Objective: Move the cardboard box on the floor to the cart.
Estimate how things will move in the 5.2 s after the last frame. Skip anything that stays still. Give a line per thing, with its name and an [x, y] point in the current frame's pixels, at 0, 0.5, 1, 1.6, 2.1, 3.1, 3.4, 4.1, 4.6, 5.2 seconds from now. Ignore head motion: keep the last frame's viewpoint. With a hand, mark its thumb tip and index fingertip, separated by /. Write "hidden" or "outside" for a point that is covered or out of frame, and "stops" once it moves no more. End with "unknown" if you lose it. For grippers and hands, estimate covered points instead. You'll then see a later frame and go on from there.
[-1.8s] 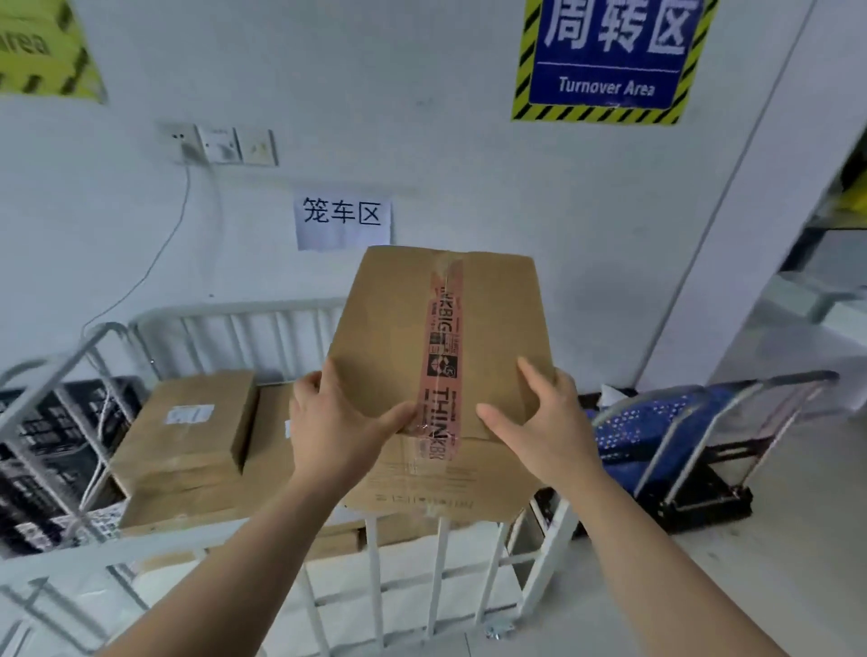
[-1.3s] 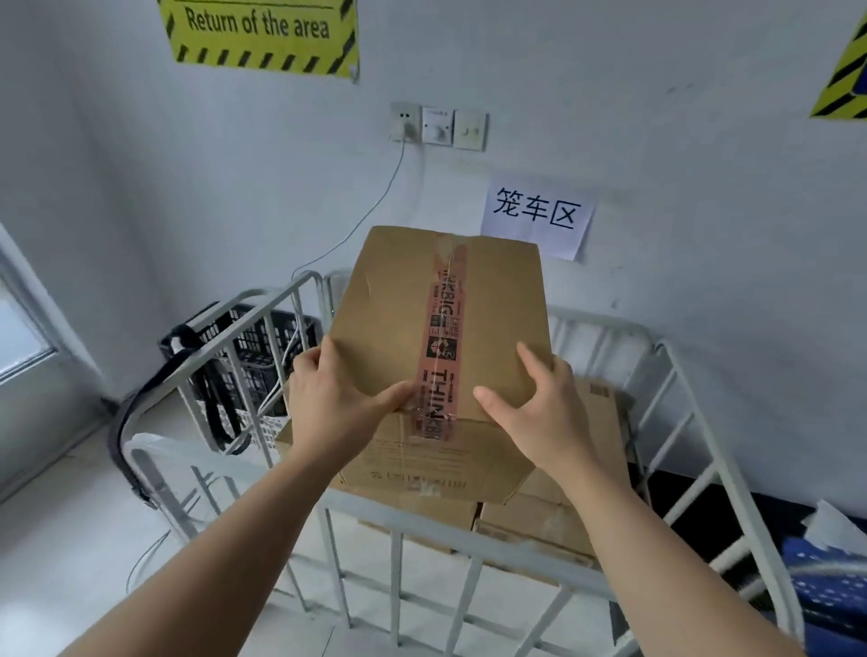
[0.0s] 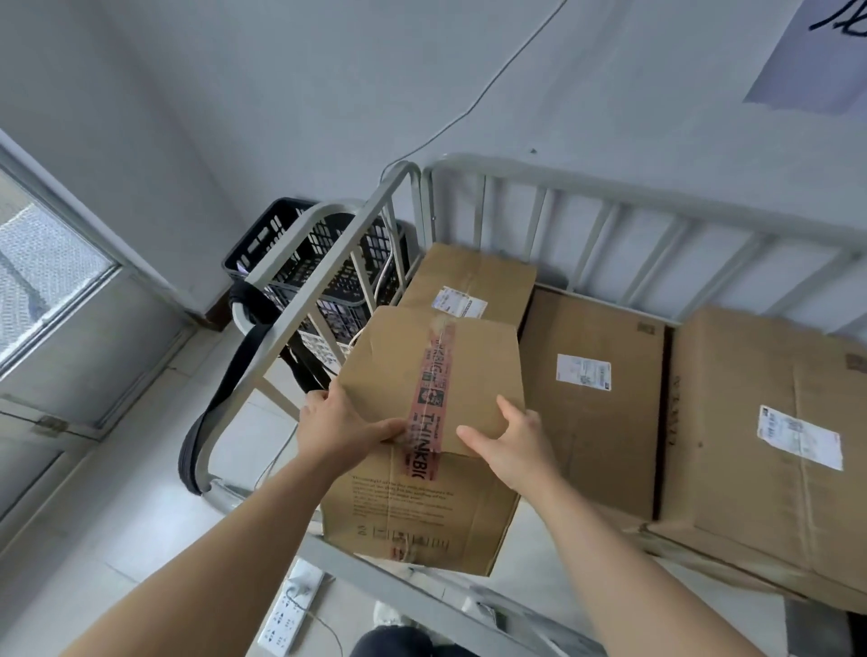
cardboard box with pink printed tape: [429, 417] [413, 390] [391, 413] [389, 413] [410, 359] [611, 404] [610, 408] [583, 407] [552, 438] [411, 408]
left hand: [412, 418]/[349, 395] [397, 394]/[344, 370] [374, 420]/[332, 391] [375, 425]/[329, 396] [385, 391]/[333, 341] [573, 397]/[552, 320] [554, 414]/[531, 342] [543, 440]/[523, 439] [509, 442]/[469, 428] [374, 403]/[336, 374]
right hand: [459, 425]/[500, 393] [436, 404]/[477, 383] [405, 430]/[448, 414] [403, 429]/[451, 413] [435, 389]/[492, 370] [624, 447]/[693, 453] [617, 456]/[673, 447] [636, 417]/[700, 374] [610, 446]/[665, 448] [461, 424]/[499, 443]

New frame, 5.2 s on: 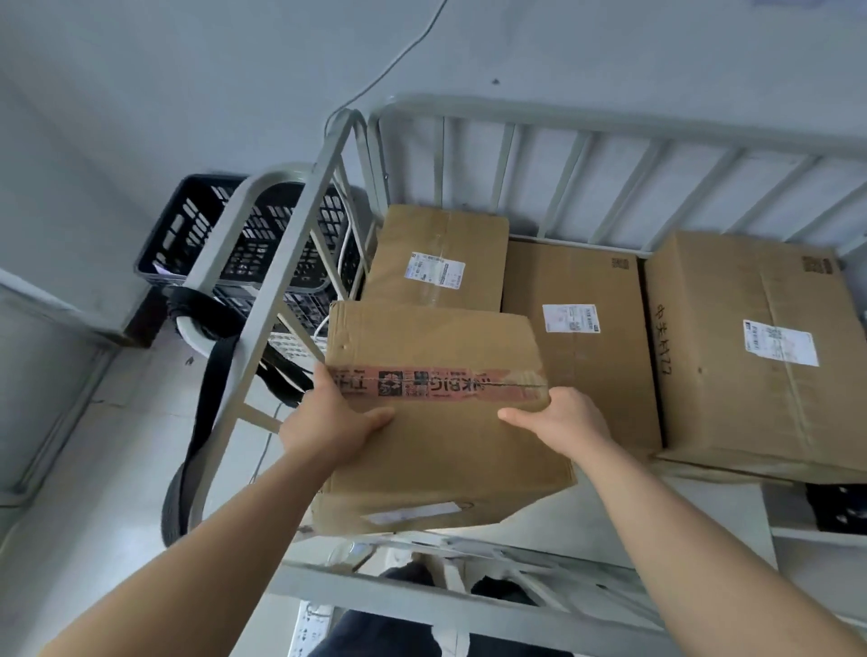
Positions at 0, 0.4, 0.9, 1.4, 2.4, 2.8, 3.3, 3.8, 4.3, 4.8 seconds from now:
cardboard box with pink printed tape: [436, 402] [412, 412] [409, 432] [409, 446] [412, 458] [412, 458] hidden hidden hidden hidden
left hand: [393, 406]/[336, 381] [369, 416]/[332, 380] [371, 445]/[339, 415] [375, 461]/[348, 418] [406, 367]/[402, 340] [513, 381]/[513, 347] outside unknown
right hand: [496, 409]/[534, 418] [466, 431]/[501, 435] [450, 456]/[480, 448] [447, 468]/[476, 462] [488, 378]/[504, 359] [679, 416]/[704, 385] outside unknown

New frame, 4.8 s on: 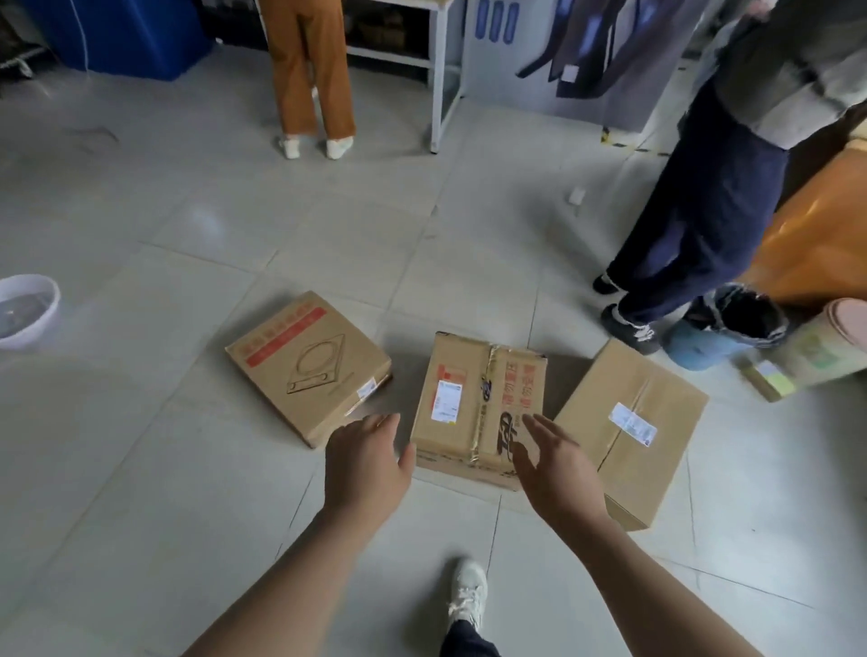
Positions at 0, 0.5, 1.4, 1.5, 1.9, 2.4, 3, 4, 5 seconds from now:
cardboard box with TOP logo and red lettering: [480, 406] [480, 406] [482, 405] [481, 403] [469, 394] [387, 348] [0, 579] hidden hidden
left hand: [405, 459]/[392, 439] [453, 427]/[444, 413] [446, 445]/[431, 409] [447, 443]/[432, 407] [440, 420]/[418, 391] [361, 407]/[310, 381] outside unknown
right hand: [516, 441]/[522, 410] [530, 426]/[536, 415] [503, 455]/[522, 436] [503, 454]/[522, 436] [499, 421]/[515, 414] [446, 374]/[460, 349] [156, 510]/[158, 443] unknown

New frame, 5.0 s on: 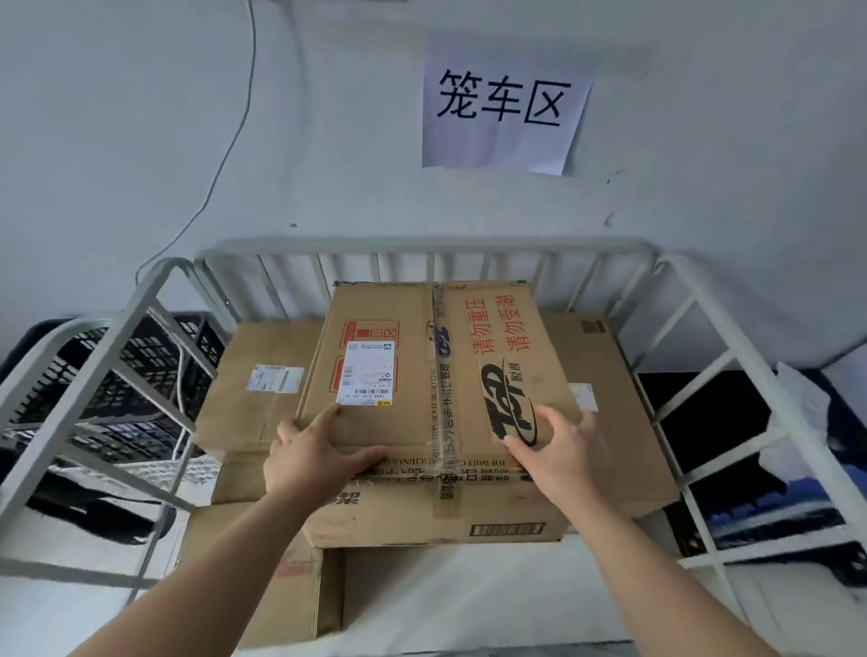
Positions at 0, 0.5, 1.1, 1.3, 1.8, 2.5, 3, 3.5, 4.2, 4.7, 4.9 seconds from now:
cardboard box with TOP logo and red lettering: [439, 390] [414, 368] [423, 360] [421, 366] [427, 376] stops
left hand: [388, 446]/[336, 400] [373, 409]/[328, 380] [388, 401]/[351, 371] [389, 414]/[355, 380] [388, 391]/[372, 371] [552, 466]/[545, 441] outside unknown
right hand: [505, 433]/[536, 407] [466, 394]/[493, 374] [469, 396]/[496, 376] [468, 412]/[493, 386] [480, 394]/[488, 377] [645, 515]/[665, 492] outside unknown

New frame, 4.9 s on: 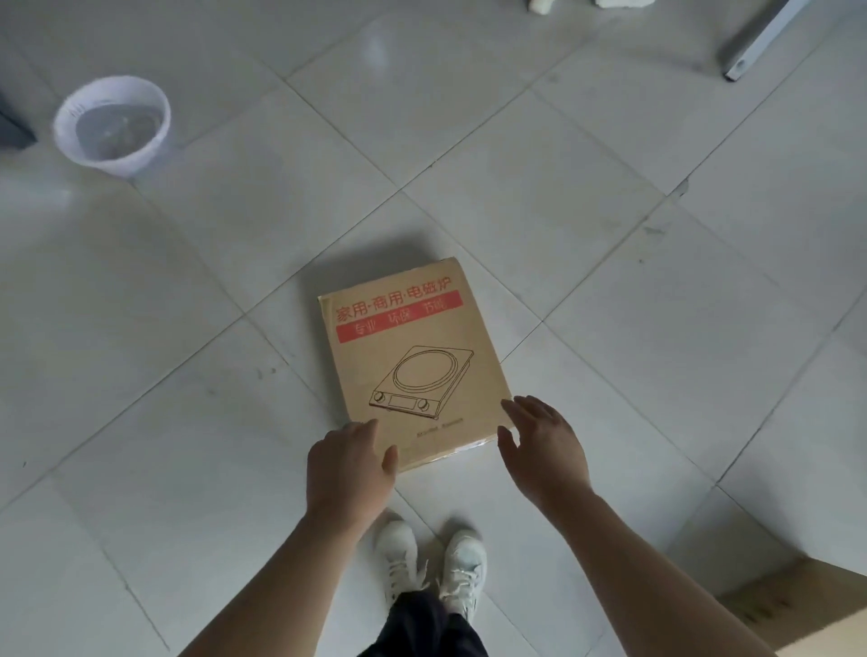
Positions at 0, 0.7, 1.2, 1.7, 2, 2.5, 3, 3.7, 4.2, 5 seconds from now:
flat induction cooker box with red stripe: [415, 363] [416, 366] [412, 368] [234, 344] outside hidden hidden hidden hidden hidden
left hand: [395, 442]/[377, 429] [401, 438]/[369, 408] [391, 436]/[352, 403] [211, 506]/[113, 453] outside unknown
right hand: [504, 434]/[503, 408] [474, 405]/[482, 378] [466, 391]/[480, 365] [359, 374]/[390, 321] outside/[57, 380] unknown

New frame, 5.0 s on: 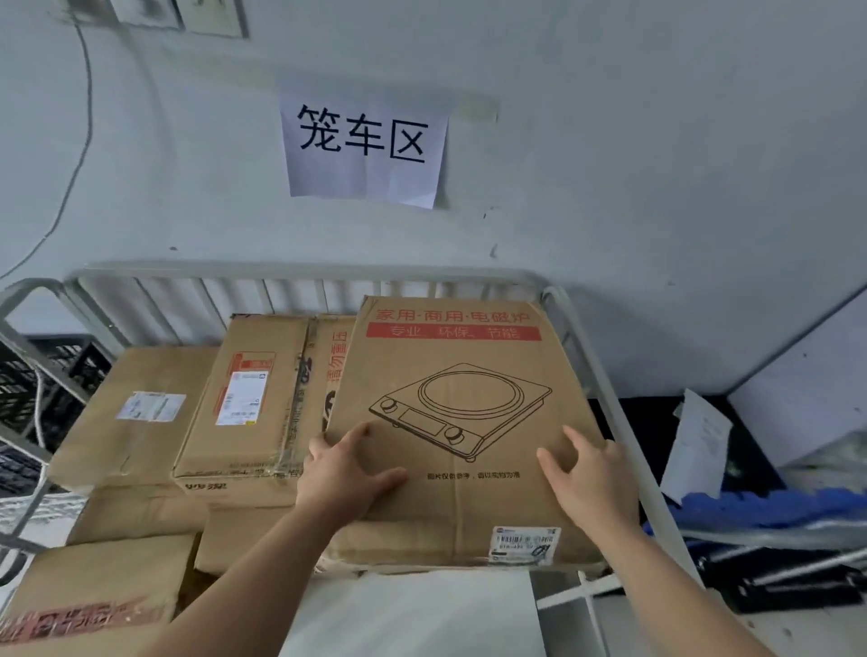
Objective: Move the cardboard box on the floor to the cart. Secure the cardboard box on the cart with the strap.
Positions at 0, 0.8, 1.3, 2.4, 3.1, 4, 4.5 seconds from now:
flat induction cooker box with red stripe: [461, 413] [481, 373] [476, 380] [430, 455] hidden hidden hidden
left hand: [407, 468]/[367, 421] [443, 439]/[409, 403] [435, 452]/[408, 407] outside unknown
right hand: [540, 446]/[567, 423] [529, 415]/[548, 395] [523, 432]/[540, 407] [140, 559]/[134, 504] unknown

